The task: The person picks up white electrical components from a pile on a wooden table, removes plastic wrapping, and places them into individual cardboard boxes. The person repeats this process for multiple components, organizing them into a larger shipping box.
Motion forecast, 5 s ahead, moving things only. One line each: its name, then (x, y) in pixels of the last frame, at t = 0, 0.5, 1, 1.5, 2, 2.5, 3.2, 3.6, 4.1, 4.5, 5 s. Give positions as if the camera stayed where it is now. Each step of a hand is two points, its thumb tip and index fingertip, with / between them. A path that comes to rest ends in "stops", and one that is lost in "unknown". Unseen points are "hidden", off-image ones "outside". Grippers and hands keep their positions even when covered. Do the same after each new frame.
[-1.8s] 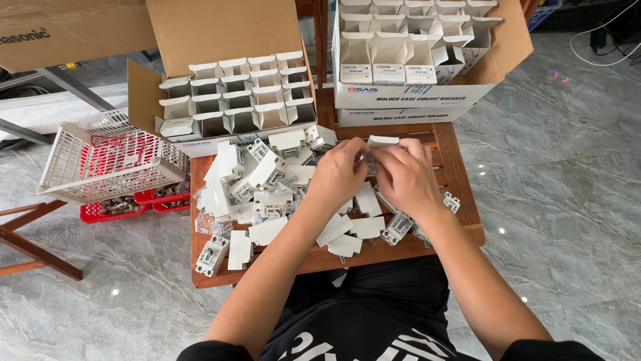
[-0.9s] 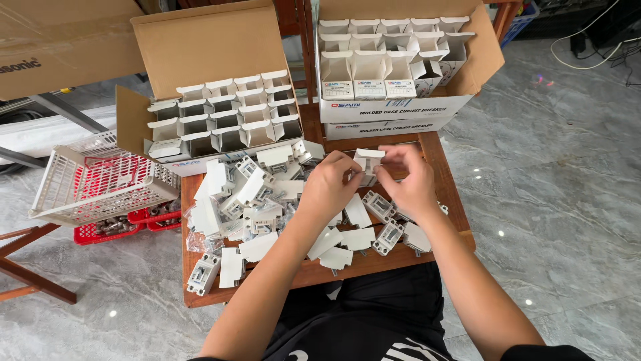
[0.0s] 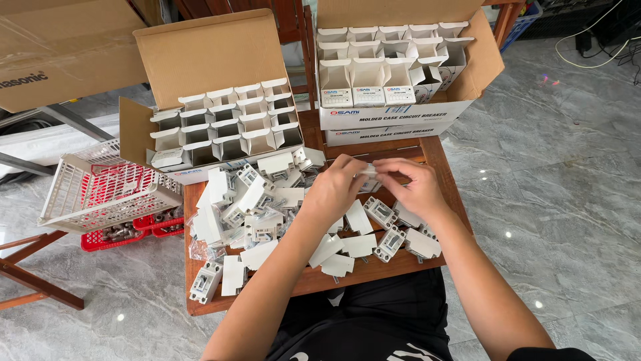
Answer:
small white cardboard box: (369, 178) (371, 178) (372, 178) (372, 177) (368, 176) (370, 178) (370, 178) (375, 175) (463, 83) (438, 90) (433, 92)
left hand: (359, 178)/(363, 171) (357, 179)/(360, 173) (362, 177)/(364, 168) (355, 174)/(361, 170) (351, 174)/(359, 174) (357, 178)/(363, 177) (358, 184)/(358, 186) (363, 191)/(364, 169) (405, 118)/(411, 99) (402, 119)/(406, 107) (397, 144)/(404, 130)
right hand: (375, 178)/(374, 173) (380, 173)/(377, 170) (382, 167)/(377, 165) (380, 168)/(375, 166) (375, 182)/(374, 173) (378, 180)/(376, 175) (378, 188)/(377, 186) (377, 189)/(376, 161) (469, 98)/(477, 60) (445, 100)/(436, 78) (440, 111)/(434, 100)

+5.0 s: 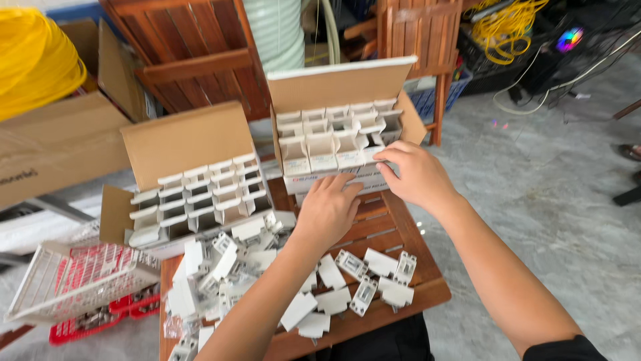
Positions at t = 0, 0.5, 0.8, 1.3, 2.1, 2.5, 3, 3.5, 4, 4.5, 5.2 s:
white circuit breaker: (381, 263) (374, 256) (360, 240) (326, 246) (328, 252) (339, 257) (328, 251) (329, 260) (342, 251) (313, 254) (321, 262)
left hand: (352, 199)/(357, 186) (327, 274)/(330, 263) (326, 272)/(331, 259) (315, 262)/(309, 236) (328, 268)/(314, 237) (322, 280)/(321, 241) (327, 267)/(314, 232) (328, 264)/(322, 238) (339, 287)/(322, 229) (302, 247)/(324, 222) (301, 239)/(333, 258)
right hand: (380, 169)/(375, 160) (370, 275)/(372, 253) (356, 256)/(362, 233) (335, 249)/(322, 240) (336, 277)/(329, 229) (340, 274)/(332, 231) (334, 285)/(329, 229) (329, 281)/(325, 245) (339, 271)/(336, 233) (318, 281)/(319, 253) (311, 287)/(315, 249)

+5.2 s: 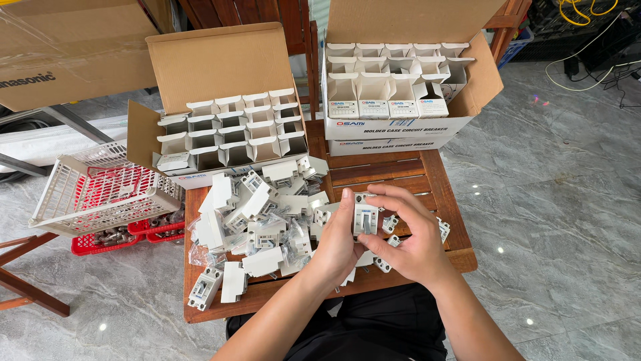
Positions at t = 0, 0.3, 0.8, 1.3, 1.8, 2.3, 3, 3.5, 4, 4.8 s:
white circuit breaker: (366, 215) (366, 214) (375, 213) (380, 216) (381, 203) (386, 215) (382, 214) (367, 212) (376, 216) (383, 229)
left hand: (347, 187)/(376, 212) (367, 197)/(376, 200) (370, 210)/(371, 206) (394, 252)/(362, 180) (390, 239)/(382, 178) (373, 222)/(383, 199) (376, 230)/(377, 193) (384, 239)/(366, 185) (369, 242)/(380, 186) (381, 250)/(389, 196)
right hand: (357, 237)/(367, 199) (358, 236)/(373, 194) (361, 239)/(383, 182) (375, 234)/(391, 208) (381, 227)/(380, 188) (411, 225)/(379, 188) (381, 229)/(377, 201) (398, 228)/(380, 207) (371, 239)/(373, 211) (395, 227)/(386, 215)

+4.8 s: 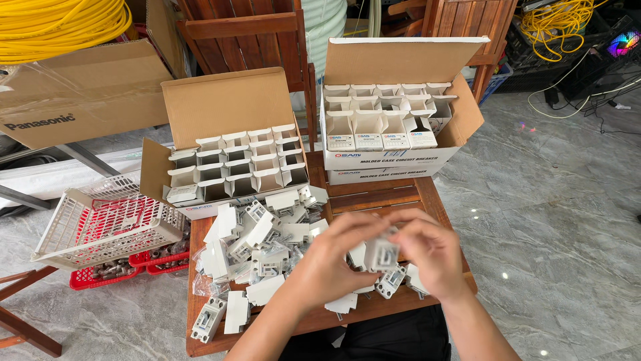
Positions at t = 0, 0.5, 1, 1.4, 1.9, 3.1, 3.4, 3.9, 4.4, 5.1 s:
white circuit breaker: (382, 251) (379, 241) (380, 253) (382, 238) (348, 240) (361, 238) (374, 216) (371, 211) (386, 210) (383, 211)
small white cardboard box: (418, 124) (418, 124) (418, 124) (418, 124) (418, 124) (388, 199) (374, 201) (372, 199) (363, 197) (361, 205)
left hand: (380, 271)/(385, 219) (377, 269)/(380, 213) (375, 275)/(379, 221) (377, 271)/(373, 215) (334, 210)/(362, 209) (376, 246)/(374, 235) (389, 220)/(376, 207) (376, 214)/(371, 226) (378, 212)/(367, 221) (355, 212)/(357, 208)
right hand: (392, 249)/(384, 237) (376, 264)/(379, 245) (378, 271)/(381, 236) (394, 237)/(392, 226) (407, 183)/(404, 186) (415, 189)/(413, 188) (392, 210)/(387, 204) (370, 248)/(381, 211) (388, 228)/(393, 207) (395, 227)/(394, 201)

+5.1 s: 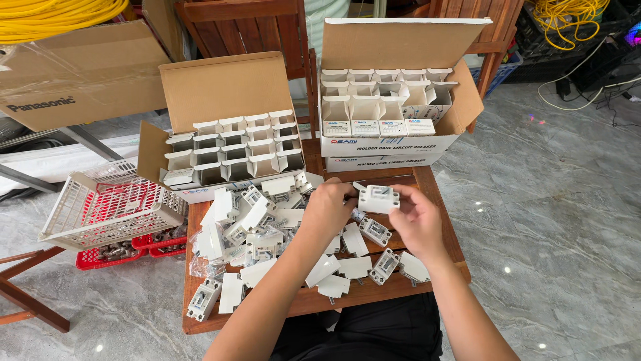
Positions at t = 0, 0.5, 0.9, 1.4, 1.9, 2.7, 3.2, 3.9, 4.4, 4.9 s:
white circuit breaker: (379, 200) (369, 199) (372, 199) hidden hidden (356, 206) hidden hidden hidden hidden
small clear bag of screws: hidden hidden hidden hidden hidden (286, 221) (369, 210) (360, 195) hidden hidden
left hand: (351, 201)/(354, 197) (342, 201)/(350, 189) (344, 199)/(351, 189) (346, 199)/(354, 193) (299, 220)/(304, 219) (270, 221)/(274, 216) (299, 222)/(304, 214) (348, 217)/(346, 201) (350, 204)/(350, 193) (346, 201)/(348, 197)
right hand: (390, 216)/(390, 191) (377, 210)/(381, 189) (375, 209)/(375, 192) (368, 209)/(372, 213) (364, 213)/(362, 205) (300, 229)/(296, 223) (374, 212)/(380, 214) (362, 197)/(369, 192) (358, 199)/(365, 199) (364, 198)/(361, 193)

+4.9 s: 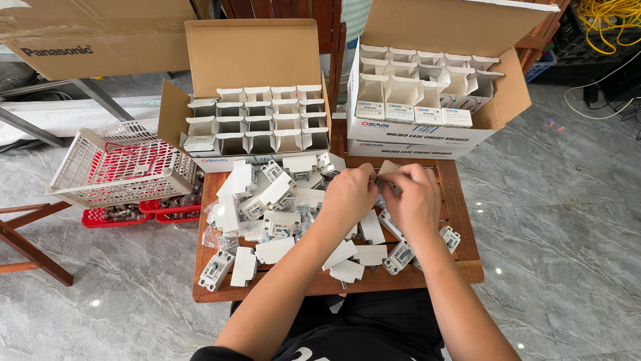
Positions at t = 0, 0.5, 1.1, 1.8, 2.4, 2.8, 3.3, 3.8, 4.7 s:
small white cardboard box: (386, 178) (386, 184) (387, 187) (383, 192) (382, 192) (382, 191) (383, 191) (438, 159) (494, 118)
left hand: (368, 186)/(370, 183) (368, 190)/(369, 185) (372, 203)/(375, 194) (368, 198)/(369, 196) (368, 191)/(374, 191) (365, 190)/(372, 196) (370, 196)/(371, 198) (382, 210)/(388, 195) (394, 242)/(397, 240)
right hand: (387, 186)/(386, 180) (383, 193)/(386, 194) (398, 196)/(392, 185) (391, 194)/(390, 189) (392, 195)/(388, 190) (391, 195)/(389, 192) (389, 201)/(389, 198) (442, 176)/(442, 146) (499, 128)/(491, 105)

